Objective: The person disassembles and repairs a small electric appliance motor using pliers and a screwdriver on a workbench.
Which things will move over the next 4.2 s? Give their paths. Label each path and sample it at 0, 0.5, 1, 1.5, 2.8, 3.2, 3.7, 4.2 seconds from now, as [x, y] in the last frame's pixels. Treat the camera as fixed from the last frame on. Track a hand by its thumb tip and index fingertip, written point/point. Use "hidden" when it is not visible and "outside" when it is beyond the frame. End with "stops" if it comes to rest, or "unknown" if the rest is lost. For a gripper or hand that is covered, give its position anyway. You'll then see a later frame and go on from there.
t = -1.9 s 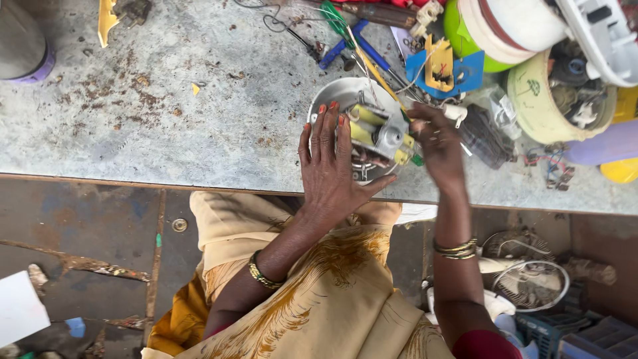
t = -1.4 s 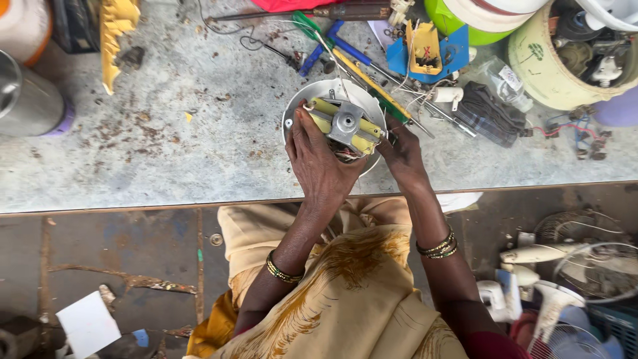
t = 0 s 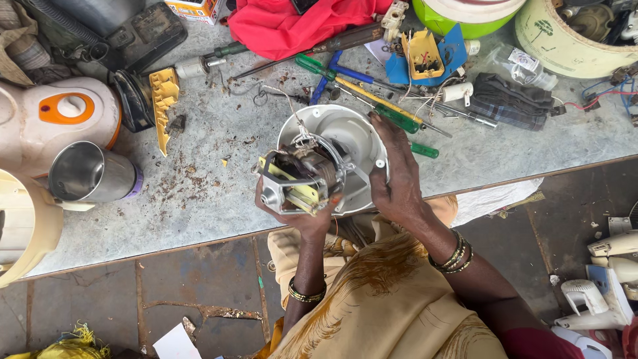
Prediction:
electric motor with metal bracket: [299, 179] [292, 165] [284, 173] [259, 244] [269, 125] [273, 117] [275, 121] [270, 134]
white round plastic housing: [334, 158] [333, 154] [335, 158] [346, 195] [331, 127] [330, 120] [325, 124] [317, 133]
left hand: [340, 191]/[262, 177] [319, 179]/[248, 176] [313, 195]/[251, 184] [289, 207]/[232, 207] [282, 139]/[228, 113] [283, 116]/[248, 105] [276, 121]/[249, 109] [283, 137]/[241, 127]
right hand: [383, 167]/[377, 119] [366, 167]/[367, 115] [357, 189]/[345, 150] [360, 272]/[417, 171] [335, 162]/[368, 86] [330, 138]/[362, 83] [314, 143]/[351, 83] [323, 148]/[344, 99]

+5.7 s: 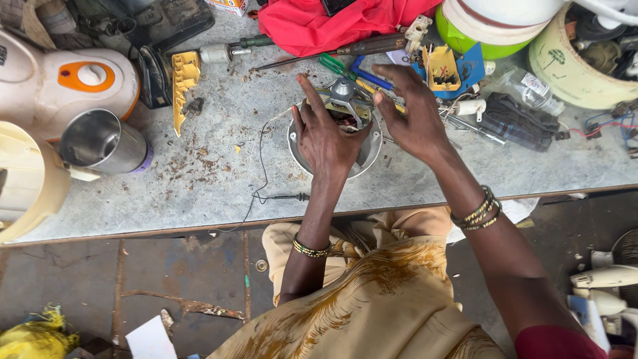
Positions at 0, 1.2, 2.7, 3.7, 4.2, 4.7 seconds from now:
electric motor with metal bracket: [342, 105] [347, 98] [334, 115] [348, 112] [345, 116] [346, 122]
white round plastic housing: [335, 138] [314, 137] [331, 134] [347, 132] stops
small green screwdriver with yellow collar: [412, 149] [412, 149] [412, 149] [412, 149] [399, 159] [435, 173]
left hand: [373, 125]/[293, 79] [377, 139]/[331, 78] [335, 131]/[285, 101] [329, 119]/[318, 89] [343, 95]/[326, 76] [339, 109]/[329, 81]
right hand: [376, 97]/[378, 65] [376, 63]/[372, 43] [369, 99]/[361, 76] [429, 129]/[423, 119] [409, 173]/[407, 155] [445, 178]/[445, 164]

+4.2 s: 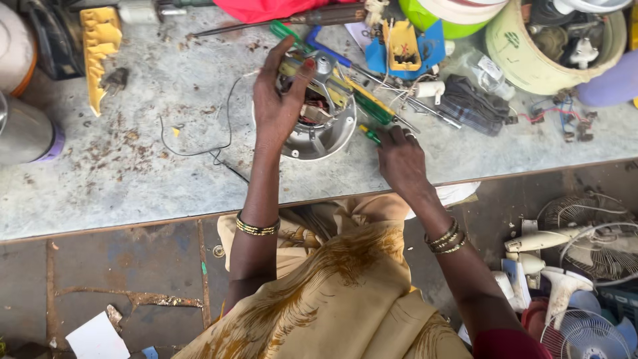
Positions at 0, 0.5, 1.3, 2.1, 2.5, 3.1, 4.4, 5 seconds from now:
electric motor with metal bracket: [314, 90] [316, 99] [316, 99] [309, 109] [308, 111] [304, 114] [307, 102] [309, 104]
small green screwdriver with yellow collar: [369, 134] [406, 152] [401, 144] [383, 167] [379, 170] [376, 174] [389, 164] [385, 169]
left hand: [312, 66]/[290, 39] [307, 83]/[294, 46] [305, 87]/[297, 55] [295, 95]/[301, 63] [296, 103]/[307, 84] [286, 105]/[304, 85] [283, 83]/[293, 69] [285, 87]/[296, 73]
right hand: [381, 151]/[379, 132] [422, 164]/[423, 148] [416, 159]/[417, 143] [394, 180]/[391, 158] [391, 183]/[389, 161] [390, 188]/[385, 166] [401, 180]/[398, 159] [398, 184]/[394, 163]

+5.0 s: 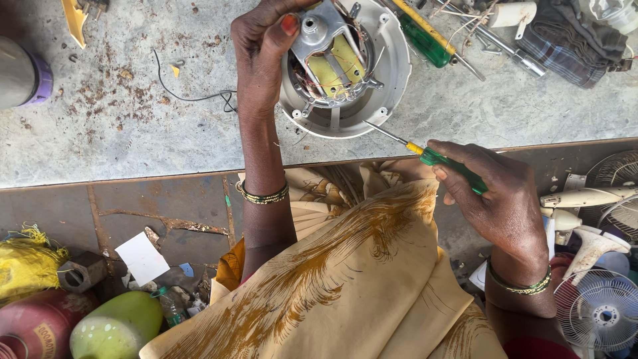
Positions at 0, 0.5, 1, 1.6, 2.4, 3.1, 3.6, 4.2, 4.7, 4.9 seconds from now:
electric motor with metal bracket: [327, 55] [338, 58] [328, 70] [380, 70] [299, 62] [310, 75] [311, 80] [312, 83] [311, 90] [315, 91]
small green screwdriver with yellow collar: [424, 154] [424, 156] [443, 145] [411, 149] [402, 167] [419, 158] [424, 157] [399, 161] [491, 142] [454, 147]
left hand: [291, 30]/[310, 2] [310, 32]/[328, 3] [300, 51]/[323, 15] [349, 53]/outside [310, 95]/outside [304, 111]/[308, 16] [313, 115]/[316, 20] [321, 118]/[319, 28] [307, 113]/[315, 28] [301, 83]/[326, 26]
right hand: [438, 170]/[436, 142] [435, 170]/[435, 144] [459, 162]/[460, 137] [412, 169]/[418, 138] [412, 182]/[408, 161] [430, 171]/[433, 146] [435, 171]/[437, 146] [416, 182]/[416, 159] [478, 162]/[488, 147] [460, 162]/[471, 144]

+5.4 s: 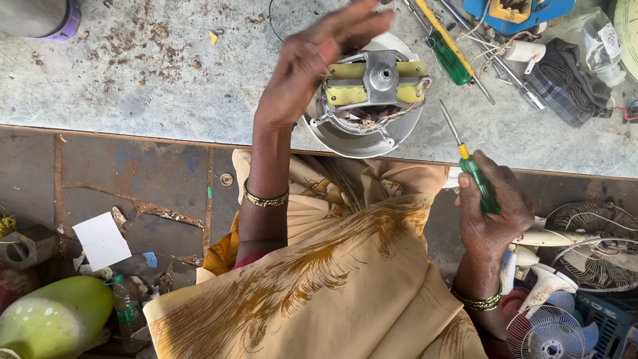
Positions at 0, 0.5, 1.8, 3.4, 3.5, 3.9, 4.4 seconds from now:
electric motor with metal bracket: [374, 90] [374, 90] [395, 95] [413, 91] [415, 91] [416, 92] [423, 94]
white round plastic housing: [363, 97] [363, 97] [381, 101] [391, 91] stops
small green screwdriver with yellow collar: [467, 158] [474, 157] [576, 171] [491, 138] [501, 138] [453, 127] [433, 139]
left hand: [333, 51]/[368, 12] [239, 41]/[292, 6] [416, 132]/[395, 59] [432, 135]/[399, 62] [433, 137]/[401, 64] [433, 140]/[405, 62] [438, 143]/[411, 64]
right hand: [465, 173]/[481, 154] [473, 172]/[488, 158] [539, 183]/[540, 156] [557, 104]/[523, 96] [565, 142]/[515, 131] [469, 141]/[458, 107] [496, 178]/[483, 142]

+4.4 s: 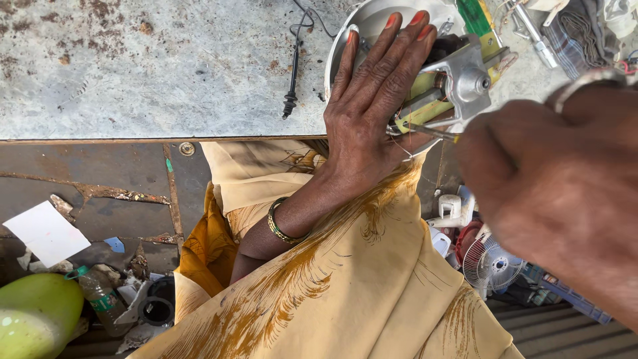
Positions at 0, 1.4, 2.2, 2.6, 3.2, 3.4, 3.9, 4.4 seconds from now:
small green screwdriver with yellow collar: [447, 135] [491, 133] [489, 137] [484, 137] [485, 142] [483, 136] [482, 139] [472, 138]
right hand: [522, 185]/[511, 142] [523, 155]/[511, 103] [509, 159]/[536, 117] [504, 163]/[515, 121] [510, 165]/[530, 127] [511, 152]/[514, 131] [501, 174]/[507, 139] [514, 166]/[504, 112]

